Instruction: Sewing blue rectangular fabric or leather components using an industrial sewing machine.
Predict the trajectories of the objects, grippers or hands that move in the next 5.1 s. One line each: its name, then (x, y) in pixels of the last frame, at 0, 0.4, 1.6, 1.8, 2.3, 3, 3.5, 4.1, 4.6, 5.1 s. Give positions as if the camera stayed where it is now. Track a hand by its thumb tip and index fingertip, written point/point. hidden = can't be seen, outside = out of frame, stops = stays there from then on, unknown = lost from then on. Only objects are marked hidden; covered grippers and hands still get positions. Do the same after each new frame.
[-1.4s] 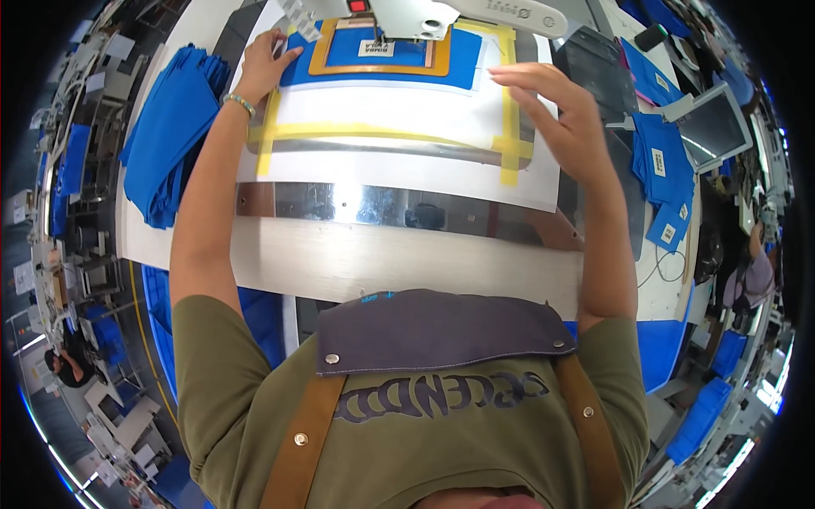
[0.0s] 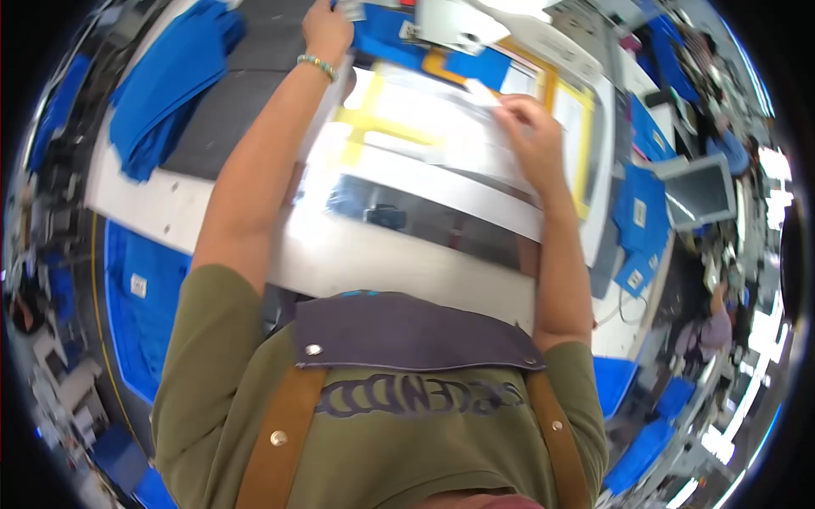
blue fabric piece with white label: (410, 41) (141, 208) (136, 290) stops
small white backing sheet: (484, 95) (519, 102) (536, 90) (504, 68) (466, 69) (469, 72) (564, 129) (491, 76) stops
left hand: (357, 14)/(351, 10) (74, 205)/(67, 185) (110, 245)/(109, 248) (96, 183)/(95, 172) (406, 111)/(419, 80) (421, 109)/(420, 76) stops
right hand: (500, 116)/(501, 116) (519, 107)/(514, 94) (549, 96)/(546, 92) (525, 71)/(527, 63) (478, 80)/(479, 80) (490, 85)/(485, 80) (571, 134)/(568, 132) (528, 95)/(523, 85) (534, 102)/(524, 93) (529, 99)/(531, 95)

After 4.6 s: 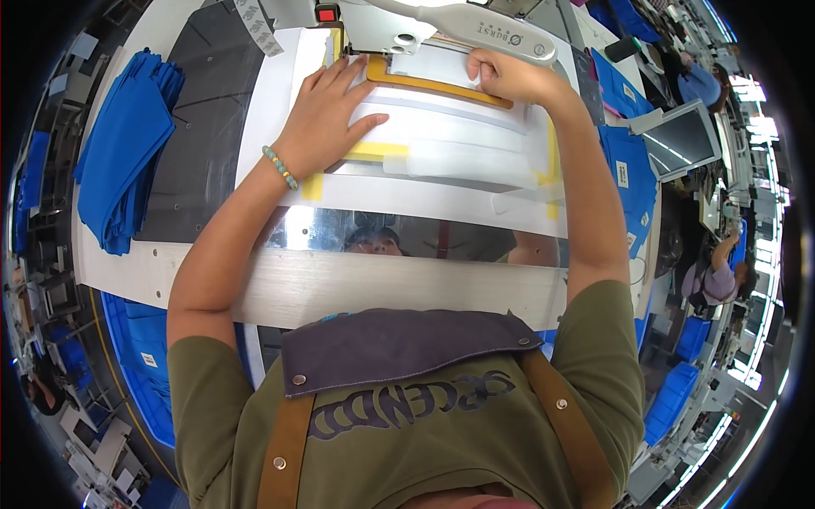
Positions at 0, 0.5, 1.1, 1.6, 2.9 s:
right hand: (490, 83)/(479, 76) (484, 82)/(486, 77) (488, 88)/(482, 87) (475, 46)/(463, 57) (509, 99)/(496, 95)

